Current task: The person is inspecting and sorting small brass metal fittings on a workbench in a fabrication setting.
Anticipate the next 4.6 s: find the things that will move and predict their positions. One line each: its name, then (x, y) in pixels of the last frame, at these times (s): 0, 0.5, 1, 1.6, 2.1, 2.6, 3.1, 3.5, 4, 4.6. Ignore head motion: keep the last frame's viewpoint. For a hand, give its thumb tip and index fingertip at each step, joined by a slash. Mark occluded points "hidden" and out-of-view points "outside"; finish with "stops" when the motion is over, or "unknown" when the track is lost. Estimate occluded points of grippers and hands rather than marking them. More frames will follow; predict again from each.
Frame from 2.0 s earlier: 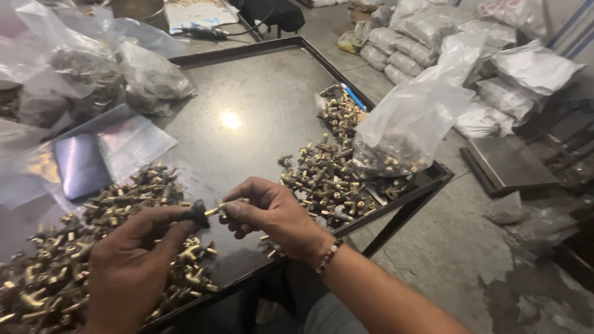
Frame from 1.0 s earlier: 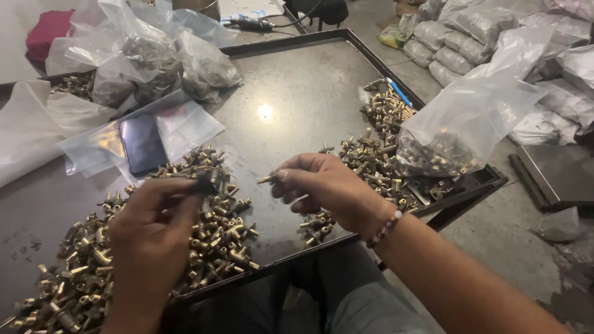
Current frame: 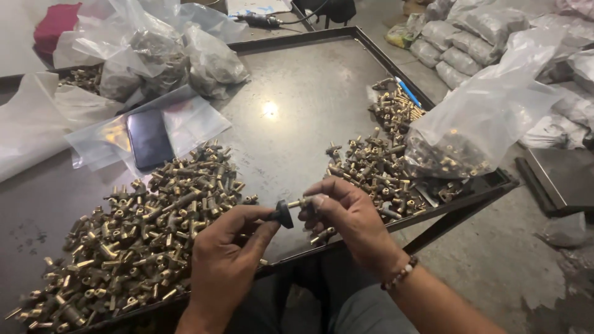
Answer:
black plastic knob: (282, 214) (284, 224) (286, 228) (238, 216) (261, 224) (270, 226) (264, 217) (277, 224) (278, 241) (203, 217)
small brass valve fitting: (306, 203) (308, 220) (304, 224) hidden hidden hidden hidden hidden hidden hidden
small brass valve fitting: hidden hidden hidden (324, 224) (303, 208) (295, 204) (288, 216) (298, 224) (291, 239) hidden
left hand: (274, 224)/(274, 216) (276, 233)/(277, 222) (273, 240)/(271, 230) (226, 227)/(223, 212) (252, 236)/(250, 222) (260, 240)/(260, 225) (256, 229)/(253, 214) (268, 235)/(267, 222) (267, 247)/(268, 238) (194, 231)/(187, 215)
right hand: (317, 198)/(308, 194) (314, 230)/(305, 217) (304, 226)/(296, 223) (317, 211)/(312, 192) (307, 196)/(322, 192) (293, 217)/(304, 203) (302, 215)/(293, 209) (311, 215)/(306, 228) (300, 230)/(297, 244) (294, 200)/(298, 182)

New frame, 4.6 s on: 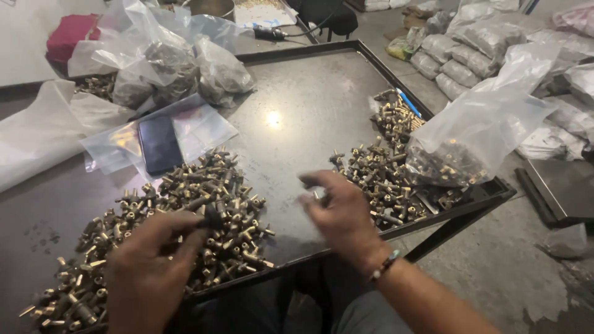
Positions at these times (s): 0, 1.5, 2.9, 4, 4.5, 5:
black plastic knob: (212, 217) (282, 224) (274, 234) (285, 237) (231, 214) (265, 231)
small brass valve fitting: (319, 196) (300, 221) hidden hidden hidden hidden
small brass valve fitting: hidden hidden (318, 210) (303, 234) (289, 201) (282, 202)
left hand: (203, 230)/(197, 214) (270, 231)/(272, 223) (266, 245)/(263, 230) (274, 245)/(279, 234) (226, 229)/(224, 213) (256, 240)/(253, 226)
right hand: (298, 201)/(302, 184) (304, 225)/(295, 218) (322, 215)/(327, 204) (308, 241)/(304, 234) (303, 214)/(301, 189) (328, 187)/(337, 182)

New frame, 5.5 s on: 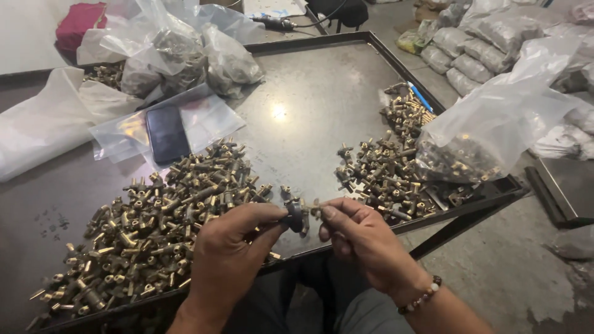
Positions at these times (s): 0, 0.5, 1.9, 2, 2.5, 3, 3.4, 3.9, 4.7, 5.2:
black plastic knob: (293, 216) (297, 235) (280, 194) (277, 192) (290, 203) (292, 212) (238, 190) (262, 209) (307, 207) (303, 218)
small brass valve fitting: (317, 212) (312, 231) hidden hidden hidden hidden hidden hidden hidden hidden
small brass valve fitting: hidden hidden (315, 172) (312, 182) (309, 201) (306, 211) (286, 191) hidden hidden hidden
small brass valve fitting: hidden hidden hidden (347, 150) (347, 150) (347, 150) (347, 150) (335, 145) (321, 207) (317, 219)
left hand: (282, 227)/(282, 212) (283, 241)/(287, 231) (272, 206)/(268, 193) (271, 203)/(269, 191) (281, 213)/(283, 200) (280, 221)/(282, 210) (235, 205)/(232, 189) (252, 218)/(248, 204) (294, 214)/(296, 200) (288, 227)/(288, 213)
right hand: (328, 210)/(319, 214) (315, 242)/(308, 231) (319, 171)/(323, 172) (322, 176)/(320, 177) (319, 203)/(310, 198) (312, 211)/(305, 208) (301, 194)/(297, 178) (330, 150)/(341, 148) (324, 199)/(318, 213) (316, 205)/(316, 231)

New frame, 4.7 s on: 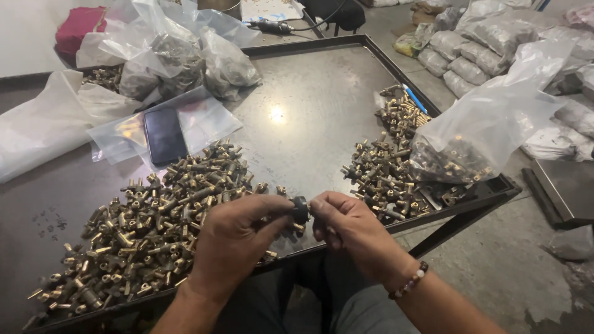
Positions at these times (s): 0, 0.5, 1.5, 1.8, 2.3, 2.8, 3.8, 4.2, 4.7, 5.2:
black plastic knob: (300, 210) (296, 221) (287, 195) (293, 196) (288, 194) (282, 217) (261, 211) (275, 222) (283, 219) (290, 205)
small brass valve fitting: hidden hidden (330, 185) (316, 193) (317, 190) (299, 211) hidden hidden hidden hidden
small brass valve fitting: hidden hidden hidden hidden hidden hidden hidden (345, 204) (319, 211) (319, 211)
small brass valve fitting: hidden hidden hidden hidden hidden hidden hidden hidden (339, 174) (314, 198)
left hand: (287, 216)/(289, 202) (281, 229)/(281, 215) (279, 206)/(280, 195) (285, 206)/(286, 195) (282, 206)/(282, 194) (273, 213)/(276, 210) (250, 221)/(249, 208) (265, 229)/(266, 214) (272, 230)/(273, 215) (280, 215)/(280, 201)
right hand: (317, 201)/(311, 215) (310, 207)/(309, 233) (337, 181)/(334, 181) (325, 196)/(319, 189) (324, 194)/(319, 191) (306, 218)/(301, 208) (349, 204)/(353, 185) (335, 207)/(343, 200) (340, 177)/(346, 171) (324, 200)/(318, 196)

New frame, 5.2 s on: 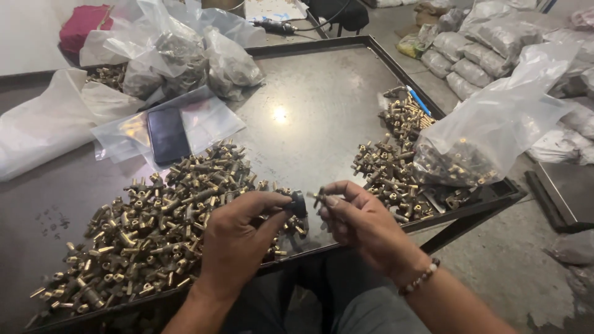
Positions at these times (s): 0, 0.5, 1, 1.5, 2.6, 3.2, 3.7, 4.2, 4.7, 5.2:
black plastic knob: (297, 204) (301, 215) (294, 223) (257, 209) (279, 194) (272, 196) (278, 202) (272, 216) (250, 204) (253, 211)
small brass valve fitting: (327, 211) (327, 211) (327, 211) (327, 211) (301, 197) (295, 198) (300, 202) (298, 213) (296, 200) hidden
small brass valve fitting: (321, 198) (316, 213) (307, 220) hidden hidden hidden hidden hidden hidden hidden
left hand: (288, 214)/(287, 200) (294, 224)/(293, 209) (282, 231)/(282, 218) (249, 218)/(242, 208) (273, 207)/(268, 192) (263, 207)/(262, 192) (268, 212)/(267, 197) (262, 219)/(265, 212) (244, 220)/(241, 203) (242, 223)/(240, 207)
right hand: (331, 199)/(325, 195) (323, 212)/(314, 217) (310, 213)/(307, 235) (323, 197)/(339, 185) (306, 191)/(298, 196) (301, 189)/(292, 193) (303, 194)/(294, 198) (295, 213)/(288, 208) (296, 194)/(289, 202) (360, 198)/(362, 190)

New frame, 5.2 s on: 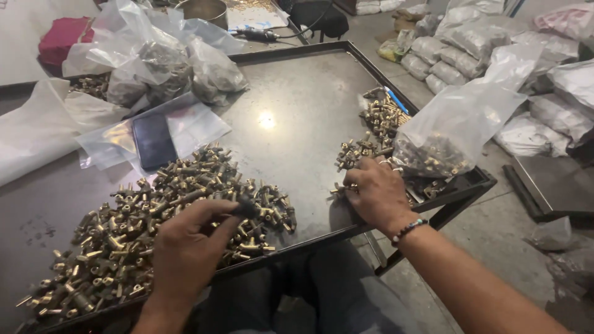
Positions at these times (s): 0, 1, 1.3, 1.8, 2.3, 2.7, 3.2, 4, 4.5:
black plastic knob: (247, 207) (293, 212) (282, 217) (245, 203) (267, 211) (294, 209) (298, 211) (291, 214) (260, 217)
small brass valve fitting: (343, 190) (307, 212) (295, 219) (274, 199) hidden hidden hidden hidden hidden
small brass valve fitting: hidden hidden hidden hidden (339, 209) (320, 201) (312, 210) (304, 214) hidden
left hand: (237, 218)/(234, 203) (283, 221)/(282, 207) (274, 224)/(276, 216) (241, 217)/(239, 202) (257, 222)/(255, 208) (283, 219)/(281, 204) (288, 220)/(288, 207) (274, 225)/(274, 212) (251, 230)/(246, 217)
right hand: (349, 193)/(351, 186) (309, 206)/(301, 211) (299, 216)/(293, 219) (298, 198)/(292, 187) (349, 213)/(350, 205) (328, 205)/(322, 200) (319, 201)/(313, 213) (308, 197)/(308, 219) (332, 149)/(338, 130)

